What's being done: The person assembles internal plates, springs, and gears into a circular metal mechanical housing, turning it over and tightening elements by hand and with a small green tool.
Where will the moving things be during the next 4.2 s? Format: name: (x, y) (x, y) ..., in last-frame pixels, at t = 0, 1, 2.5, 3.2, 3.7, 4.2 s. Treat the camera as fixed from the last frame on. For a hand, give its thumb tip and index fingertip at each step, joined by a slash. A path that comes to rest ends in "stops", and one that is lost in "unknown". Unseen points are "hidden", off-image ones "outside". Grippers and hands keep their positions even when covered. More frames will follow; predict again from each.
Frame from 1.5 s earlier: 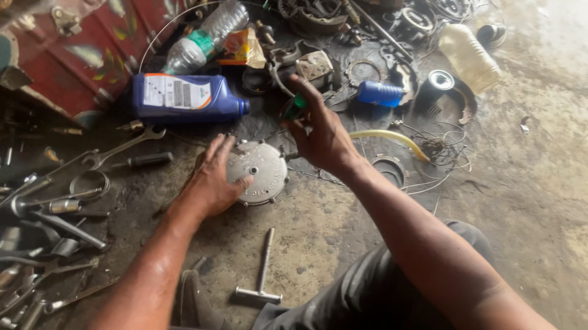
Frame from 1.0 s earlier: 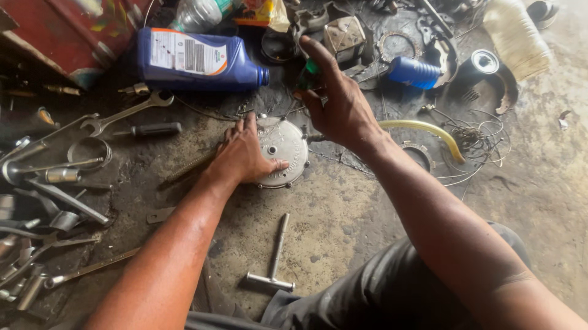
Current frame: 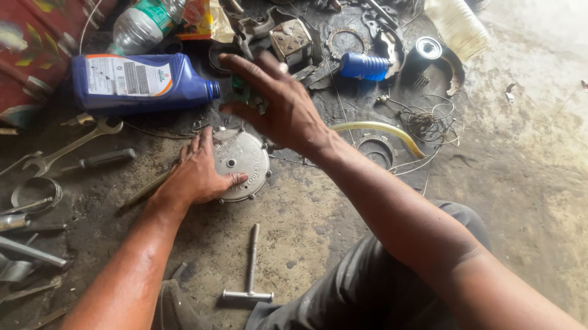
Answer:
green-handled screwdriver: (239, 92) (236, 91) (219, 109) (221, 95) (205, 107) (195, 117)
round metal housing with yellow hose: (234, 165) (244, 168) (244, 169) (244, 163) (247, 162) (248, 161)
left hand: (244, 182)/(203, 125) (259, 187)/(227, 118) (257, 188)/(220, 121) (240, 195)/(202, 127) (245, 190)/(211, 122) (245, 187)/(213, 124)
right hand: (226, 111)/(223, 58) (235, 92)/(226, 54) (212, 96)/(190, 75) (223, 97)/(212, 55) (201, 110)/(190, 68) (185, 104)/(167, 79)

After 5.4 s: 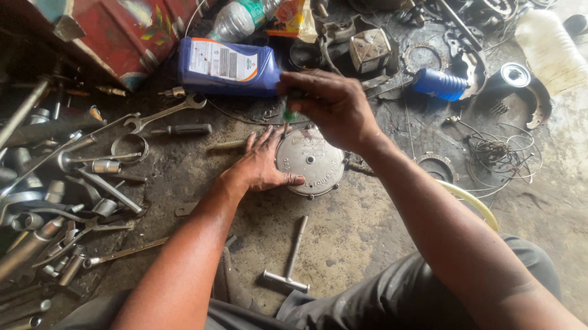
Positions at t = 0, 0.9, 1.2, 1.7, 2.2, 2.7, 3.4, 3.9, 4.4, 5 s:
green-handled screwdriver: (289, 112) (282, 129) (283, 129) (284, 138) (283, 146) (283, 154) (289, 140) (289, 158) (287, 159) (289, 162)
round metal housing with yellow hose: (311, 161) (310, 162) (310, 164) (312, 163) (310, 173) (313, 170) (309, 159) stops
left hand: (302, 187)/(285, 125) (292, 187)/(283, 141) (295, 188)/(301, 150) (298, 183)/(292, 151) (294, 186)/(279, 164) (297, 191)/(286, 148) (286, 179)/(285, 142) (295, 180)/(292, 151) (293, 181)/(283, 146) (293, 179)/(286, 138)
right hand: (287, 103)/(278, 80) (280, 125)/(272, 101) (282, 126)/(274, 97) (271, 143)/(262, 112) (265, 154)/(252, 134) (277, 145)/(265, 122) (286, 133)/(278, 100) (290, 150)/(277, 122) (277, 168)/(271, 139) (278, 180)/(275, 157)

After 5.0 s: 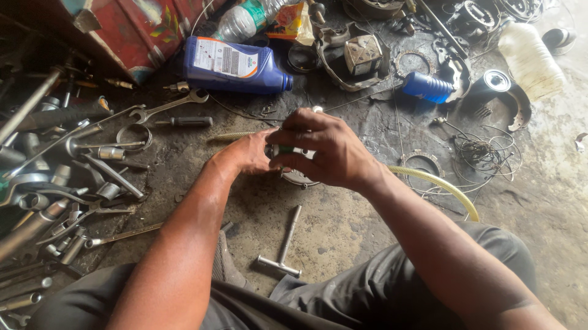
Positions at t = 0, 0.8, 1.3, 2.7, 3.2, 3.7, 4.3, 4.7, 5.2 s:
green-handled screwdriver: (285, 151) (286, 155) (304, 161) (303, 168) (339, 153) (337, 153) (329, 152) (339, 161) (245, 107)
round metal housing with yellow hose: (304, 153) (304, 153) (304, 156) (307, 153) (306, 155) (307, 155) (289, 156) (301, 154) (307, 155)
left hand: (290, 173)/(284, 134) (292, 174)/(285, 111) (296, 187)/(302, 181) (308, 196)/(312, 173) (333, 176)/(332, 178) (331, 176)/(331, 177) (307, 182)/(304, 172) (323, 183)/(324, 173) (260, 142)/(256, 132)
right hand: (274, 168)/(272, 146) (287, 158)/(270, 138) (300, 154)/(284, 133) (308, 170)/(286, 157) (332, 144)/(319, 131) (331, 147)/(321, 132) (333, 163)/(346, 154) (348, 157)/(353, 149) (318, 112)/(319, 113)

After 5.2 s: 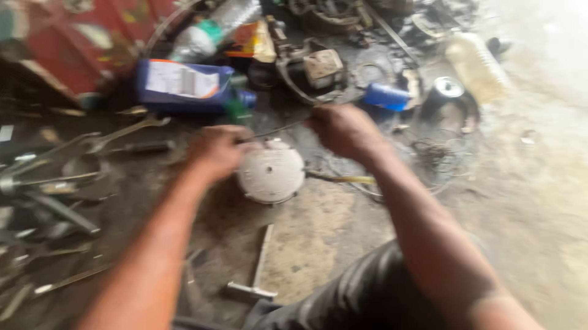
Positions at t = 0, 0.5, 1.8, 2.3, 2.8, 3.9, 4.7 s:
green-handled screwdriver: (235, 119) (224, 157) (233, 147) stops
round metal housing with yellow hose: (271, 171) (271, 171) (313, 158) (320, 158) (314, 159) stops
left hand: (252, 152)/(248, 143) (215, 199)/(205, 203) (262, 161)/(258, 164) (267, 158)/(262, 162) (266, 157)/(260, 168) (265, 155)/(256, 174) (272, 159)/(260, 162)
right hand: (305, 119)/(308, 120) (317, 136)/(325, 141) (315, 136)/(328, 140) (316, 139)/(327, 139) (318, 134)/(321, 139) (315, 139)/(319, 130) (316, 136)/(320, 141)

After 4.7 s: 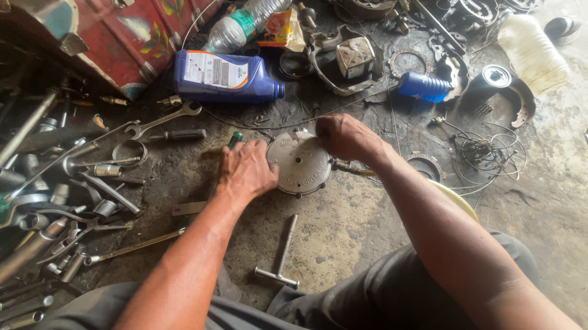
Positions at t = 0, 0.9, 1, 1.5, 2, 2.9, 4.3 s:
left hand: (272, 156)/(259, 160) (275, 144)/(260, 152) (271, 150)/(260, 155) (267, 154)/(259, 164) (264, 152)/(257, 167) (270, 152)/(259, 162) (288, 129)/(283, 129)
right hand: (317, 133)/(321, 139) (317, 134)/(318, 136) (318, 139)/(316, 136) (313, 136)/(319, 133) (311, 136)/(320, 130) (318, 136)/(316, 136) (298, 133)/(290, 129)

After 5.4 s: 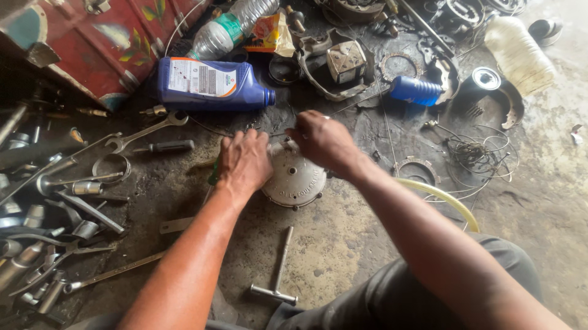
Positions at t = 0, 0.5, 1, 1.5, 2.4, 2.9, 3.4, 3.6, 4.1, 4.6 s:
left hand: (257, 147)/(260, 150) (265, 146)/(257, 143) (270, 140)/(258, 154) (264, 141)/(260, 156) (268, 138)/(258, 157) (263, 141)/(257, 159) (272, 138)/(258, 157) (278, 143)/(259, 148) (271, 142)/(261, 144) (272, 141)/(260, 144)
right hand: (288, 131)/(301, 132) (284, 135)/(290, 133) (283, 136)/(291, 137) (281, 135)/(286, 133) (284, 136)/(294, 136) (285, 137)/(293, 136) (284, 137)/(280, 135) (283, 140)/(287, 127) (284, 140)/(294, 133) (283, 138)/(292, 136)

